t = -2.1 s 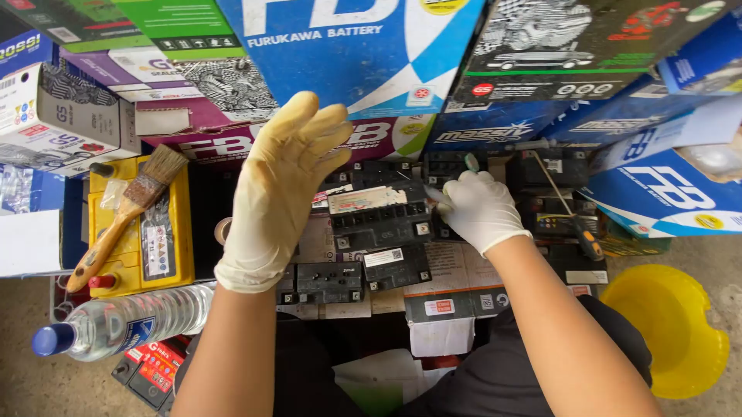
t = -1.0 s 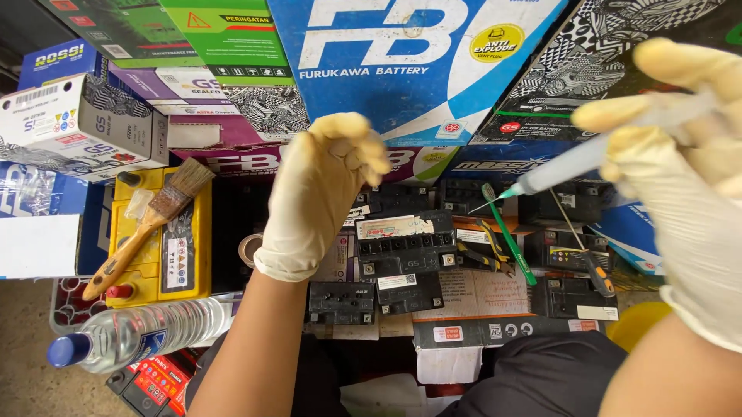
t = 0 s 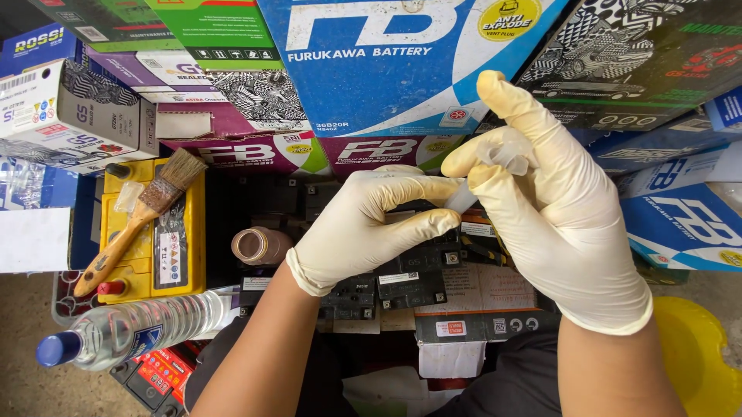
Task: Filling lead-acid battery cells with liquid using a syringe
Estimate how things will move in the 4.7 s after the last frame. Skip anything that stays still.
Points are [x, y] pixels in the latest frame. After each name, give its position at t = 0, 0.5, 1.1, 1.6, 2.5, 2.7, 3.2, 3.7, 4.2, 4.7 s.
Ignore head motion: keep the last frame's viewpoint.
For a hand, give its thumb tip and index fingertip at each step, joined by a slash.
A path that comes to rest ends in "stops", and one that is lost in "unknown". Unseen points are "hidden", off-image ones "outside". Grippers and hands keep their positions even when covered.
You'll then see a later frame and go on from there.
clear plastic syringe with needle: [467, 192] [468, 198] [465, 191] [453, 197] [445, 186] [446, 183] [448, 181] [452, 178] [450, 186] [456, 191]
left hand: [452, 225]/[465, 190] [455, 227]/[463, 200] [448, 228]/[457, 199] [450, 226]/[466, 210] [447, 221]/[452, 205] [446, 221]/[454, 200] [445, 221]/[450, 199] [444, 222]/[454, 188] [442, 220]/[454, 205] [442, 185]/[474, 146]
right hand: [479, 169]/[487, 84] [479, 171]/[485, 88] [499, 171]/[466, 113] [474, 179]/[441, 164] [466, 164]/[430, 150] [464, 157]/[430, 141] [466, 154]/[431, 139] [475, 137]/[448, 126] [469, 149]/[436, 139] [470, 166]/[447, 142]

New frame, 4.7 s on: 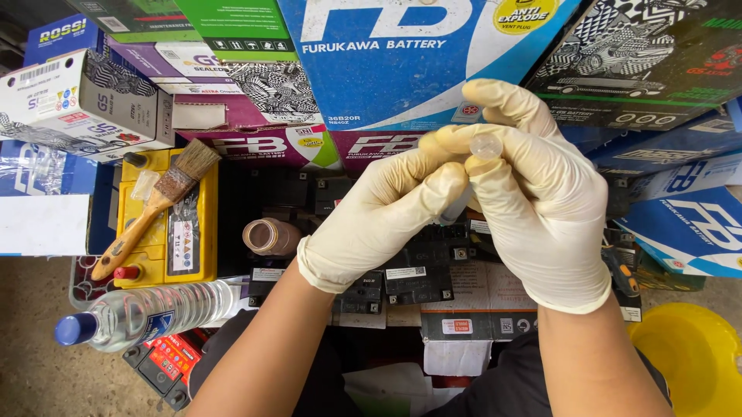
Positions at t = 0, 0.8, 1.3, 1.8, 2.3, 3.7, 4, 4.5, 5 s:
left hand: [454, 178]/[487, 141] [448, 177]/[478, 154] [457, 178]/[486, 146] [456, 181]/[487, 149] [458, 189]/[484, 147] [462, 190]/[489, 165] [461, 189]/[486, 168] [458, 188]/[485, 163] [459, 194]/[481, 142]
right hand: [483, 159]/[460, 136] [474, 163]/[445, 128] [486, 146]/[448, 131] [475, 160]/[440, 137] [467, 173]/[434, 162] [493, 143]/[456, 142] [489, 145]/[454, 139] [474, 159]/[442, 147] [482, 164]/[447, 148]

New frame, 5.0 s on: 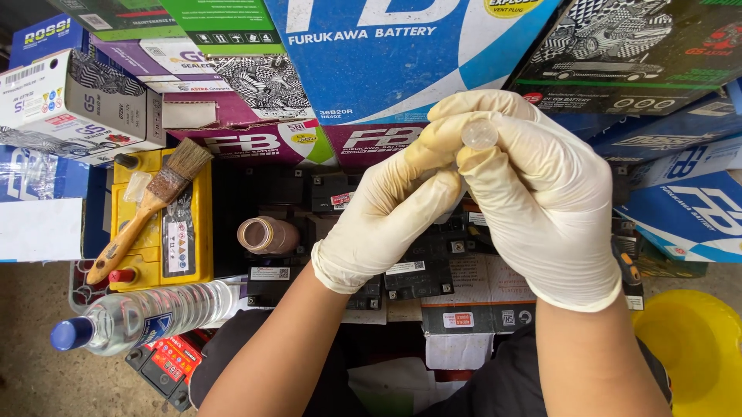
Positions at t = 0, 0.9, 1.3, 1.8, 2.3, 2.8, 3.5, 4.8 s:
clear plastic syringe with needle: [460, 177] [464, 170] [465, 169] [463, 169] [464, 165] [467, 165] [470, 164] [463, 167]
left hand: [452, 185]/[474, 130] [444, 192]/[460, 161] [445, 193]/[465, 148] [444, 192]/[464, 148] [447, 186]/[476, 152] [448, 184]/[480, 158] [448, 190]/[470, 142] [448, 192]/[461, 142]
right hand: [471, 151]/[437, 136] [483, 135]/[456, 139] [488, 134]/[458, 134] [484, 127]/[457, 135] [480, 119]/[448, 129] [487, 107]/[449, 117] [494, 103]/[451, 112] [490, 122]/[447, 120]

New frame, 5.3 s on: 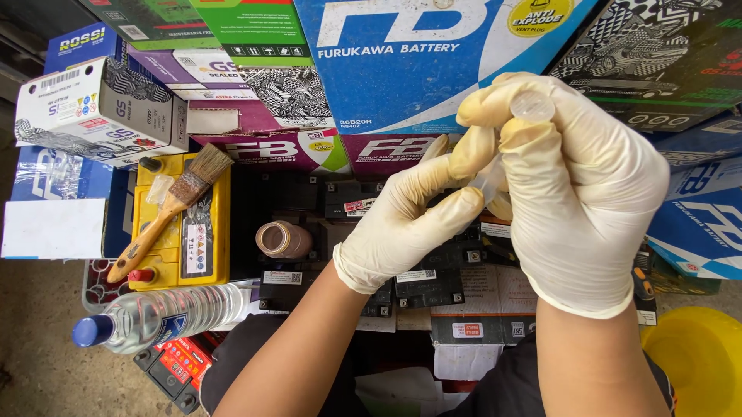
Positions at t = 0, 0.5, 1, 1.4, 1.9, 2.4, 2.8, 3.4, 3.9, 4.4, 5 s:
clear plastic syringe with needle: [494, 168] [490, 167] [490, 167] [490, 168] [492, 169] [498, 167] [496, 169] [498, 171] [490, 174] [366, 137] outside
left hand: [472, 201]/[487, 144] [468, 197]/[483, 139] [469, 199]/[487, 141] [468, 199]/[490, 142] [470, 198]/[488, 142] [471, 199]/[496, 177] [472, 200]/[494, 149] [475, 203]/[490, 140] [471, 207]/[492, 180] [398, 181]/[429, 157] outside
right hand: [533, 112]/[478, 113] [523, 110]/[470, 109] [523, 110]/[471, 112] [526, 112]/[473, 109] [529, 106]/[476, 112] [534, 99]/[477, 107] [539, 100]/[483, 114] [545, 114]/[483, 115] [534, 119]/[477, 127] outside/[668, 89] outside/[656, 348]

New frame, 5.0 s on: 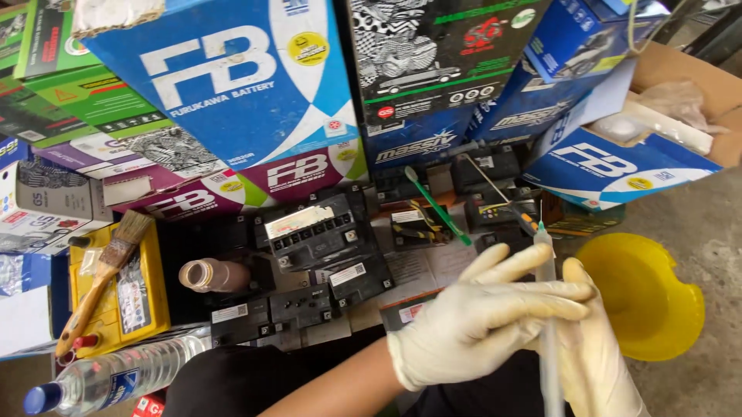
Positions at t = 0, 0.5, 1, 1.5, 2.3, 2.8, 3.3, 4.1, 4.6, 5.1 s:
clear plastic syringe with needle: [548, 324] [648, 351] [667, 360] [659, 351] [666, 346] [661, 344] [665, 339] [651, 336] [650, 334] [644, 332]
left hand: [538, 320]/[577, 311] [642, 347]/[678, 331] [642, 354]/[676, 347] [701, 337]/[658, 317] [715, 323]/[671, 323] [716, 342]/[663, 315] [703, 347]/[656, 325] [676, 325]/[648, 326] [664, 320]/[639, 325] [651, 317]/[629, 327]
right hand: [628, 286]/[519, 267] [635, 399]/[658, 312] [640, 393]/[672, 333] [614, 356]/[649, 323] [636, 352]/[636, 314] [615, 349]/[632, 321] [626, 344]/[647, 318] [612, 345]/[638, 318] [614, 344]/[642, 319] [611, 343]/[635, 319]

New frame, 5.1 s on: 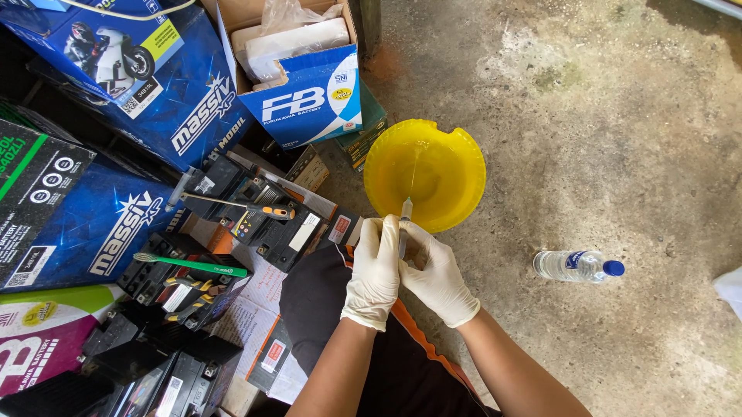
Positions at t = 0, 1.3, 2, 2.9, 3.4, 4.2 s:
left hand: [392, 217]/[397, 230] [387, 219]/[392, 235] [386, 217]/[390, 239] [385, 205]/[403, 209] [395, 211]/[396, 230] [386, 213]/[389, 232]

